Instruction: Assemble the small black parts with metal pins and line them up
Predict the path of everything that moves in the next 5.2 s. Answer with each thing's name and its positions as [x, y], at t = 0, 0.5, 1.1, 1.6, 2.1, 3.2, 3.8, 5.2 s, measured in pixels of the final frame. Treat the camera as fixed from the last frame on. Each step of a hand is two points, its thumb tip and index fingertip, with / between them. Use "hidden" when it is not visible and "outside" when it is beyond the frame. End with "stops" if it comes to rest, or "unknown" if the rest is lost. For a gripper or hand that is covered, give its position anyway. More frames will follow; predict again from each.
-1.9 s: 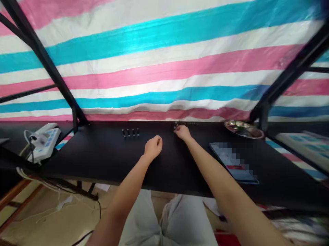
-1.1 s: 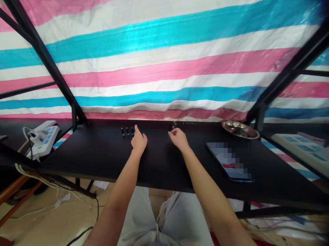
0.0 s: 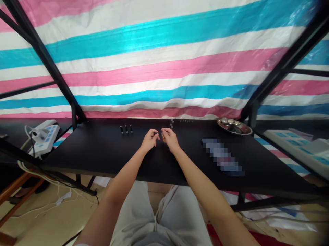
small black sleeve: [155, 133] [155, 133] [153, 133] [150, 130] [152, 131] [167, 128] stops
small black sleeve: [131, 127] [131, 127] [131, 127] [131, 127] [131, 127] [131, 127] [131, 127] [156, 133]
metal pin: [159, 133] [159, 133] [159, 133] [157, 134] [159, 134] [172, 127] [174, 126] [173, 129]
metal pin: [132, 132] [132, 132] [132, 132] [132, 132] [132, 132] [132, 132] [132, 132] [160, 133]
left hand: [158, 134]/[157, 133] [156, 132]/[156, 137] [151, 128]/[152, 137] [153, 129]/[152, 132] [156, 132]/[154, 131] [169, 130]/[167, 129] [153, 131]/[154, 126] [156, 134]/[157, 130]
right hand: [162, 130]/[162, 130] [162, 130]/[161, 130] [162, 130]/[161, 130] [158, 136]/[156, 136] [160, 136]/[159, 136] [172, 129]/[172, 129] [174, 128]/[175, 126] [164, 133]/[162, 132]

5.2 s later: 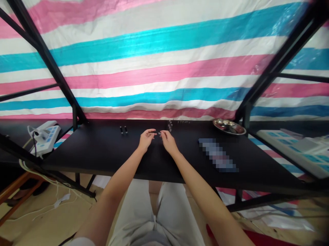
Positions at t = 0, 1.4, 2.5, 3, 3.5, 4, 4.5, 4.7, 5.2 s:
small black sleeve: [154, 133] [155, 133] [164, 134] [165, 131] [166, 131] [166, 131] [166, 131] hidden hidden
small black sleeve: [125, 128] [125, 128] [125, 128] [125, 128] [125, 128] [126, 127] [137, 126] [149, 128] [158, 132]
metal pin: [159, 133] [159, 136] [172, 132] [171, 131] [172, 131] hidden hidden hidden hidden
metal pin: [126, 133] [126, 133] [126, 133] [126, 133] [126, 133] [127, 132] [140, 129] [153, 130] [163, 133]
left hand: [154, 133]/[156, 130] [159, 136]/[157, 134] [166, 134]/[165, 133] [167, 131]/[165, 131] [161, 130]/[160, 129] [127, 129]/[128, 127] [137, 126]/[137, 126] [148, 127]/[148, 127] [156, 135]/[157, 133]
right hand: [162, 133]/[160, 132] [158, 137]/[159, 137] [171, 134]/[171, 134] [171, 132]/[170, 133] [171, 133]/[171, 133] [173, 131]/[173, 130] [174, 130]/[172, 129] [171, 130]/[170, 128] [166, 131]/[164, 129]

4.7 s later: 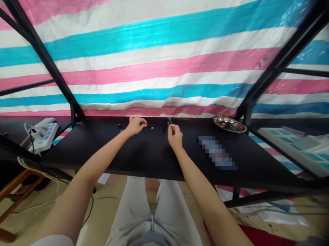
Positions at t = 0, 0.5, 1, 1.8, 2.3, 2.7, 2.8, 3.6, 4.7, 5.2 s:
small black sleeve: [148, 126] [157, 130] [156, 133] [155, 132] [150, 129] [147, 129] [146, 129] [165, 130] hidden hidden
metal pin: [152, 128] [162, 130] [161, 132] [160, 131] [155, 131] [156, 132] [162, 130] [171, 132] stops
left hand: [146, 125]/[147, 124] [155, 132]/[156, 130] [156, 134]/[156, 132] [153, 130]/[153, 136] [151, 129]/[151, 131] [150, 129]/[149, 128] [148, 129]/[148, 128] [166, 130]/[165, 130] [130, 126]/[113, 126] [133, 126]/[121, 125]
right hand: [170, 128]/[169, 126] [165, 129]/[163, 127] [164, 130]/[162, 127] [164, 130]/[161, 128] [159, 133]/[157, 132] [159, 135]/[158, 134] [164, 133]/[163, 133] [169, 132]/[172, 132] [162, 135]/[166, 140] [162, 136]/[167, 140]

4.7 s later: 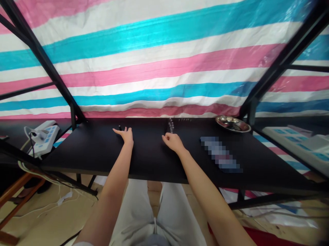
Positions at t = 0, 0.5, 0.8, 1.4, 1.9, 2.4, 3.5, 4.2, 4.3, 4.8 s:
small black sleeve: [120, 127] [125, 127] [134, 127] [153, 136] [153, 135] [165, 134] [161, 134] [158, 128] stops
metal pin: hidden hidden hidden [155, 138] [157, 138] [171, 134] [168, 134] [166, 128] stops
left hand: [130, 128]/[113, 128] [133, 128]/[121, 126] [137, 127]/[134, 125] [156, 134]/[154, 133] [155, 133]/[153, 131] [167, 134]/[166, 133] [162, 134]/[162, 133] [157, 127]/[157, 128] stops
right hand: [163, 136]/[167, 142] [162, 137]/[168, 142] [162, 137]/[168, 142] [157, 138]/[157, 139] [158, 141]/[159, 142] [170, 134]/[171, 135] [168, 134]/[168, 134] [170, 128]/[171, 127] stops

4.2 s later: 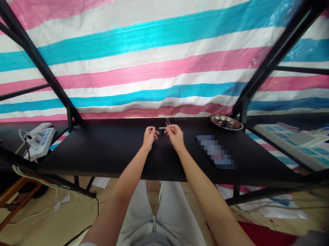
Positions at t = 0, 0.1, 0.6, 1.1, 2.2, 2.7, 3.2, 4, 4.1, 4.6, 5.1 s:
small black sleeve: [156, 128] [156, 128] [158, 128] [160, 128] [121, 127] stops
metal pin: [169, 132] [169, 132] [169, 132] [169, 132] [169, 132] [169, 132] [169, 133] [169, 132] [168, 132] [162, 134] [160, 136]
metal pin: [163, 128] [162, 128] [161, 129] [163, 130] hidden hidden [122, 131] stops
left hand: [155, 127]/[154, 129] [155, 127]/[155, 129] [153, 126]/[156, 127] [159, 128]/[161, 128] [124, 131]/[122, 132] [124, 131]/[122, 131] [149, 133]/[152, 125] [159, 133]/[159, 132] [157, 133]/[157, 133] [155, 135]/[154, 133] [155, 136]/[158, 133]
right hand: [167, 127]/[168, 127] [166, 128]/[168, 127] [165, 128]/[166, 128] [164, 128]/[165, 132] [162, 131]/[160, 134] [173, 127]/[173, 130] [170, 134]/[172, 133] [168, 133]/[170, 133] [168, 133]/[169, 133] [162, 136]/[163, 138] [161, 138]/[162, 139]

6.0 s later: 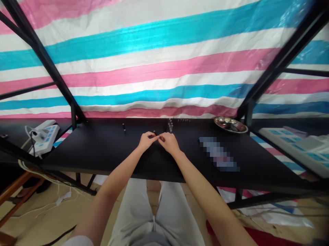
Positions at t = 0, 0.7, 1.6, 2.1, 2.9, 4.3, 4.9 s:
small black sleeve: hidden hidden [166, 128] [160, 130] [154, 131] [153, 133] [134, 125]
small black sleeve: [155, 133] [128, 125] stops
metal pin: hidden [171, 130] [171, 131] [172, 132] [162, 132] [156, 135] hidden
metal pin: [157, 135] hidden [129, 130] [129, 130] [129, 130] [129, 130] hidden
left hand: [158, 136]/[156, 137] [131, 129]/[129, 129] [163, 133]/[166, 124] [159, 132]/[159, 131] [152, 133]/[151, 131] [157, 136]/[155, 136] [135, 129]/[134, 130]
right hand: [159, 138]/[159, 138] [157, 139]/[157, 141] [171, 135]/[170, 136] [172, 133]/[172, 132] [163, 134]/[163, 136] [157, 137]/[157, 138] [156, 138]/[155, 138]

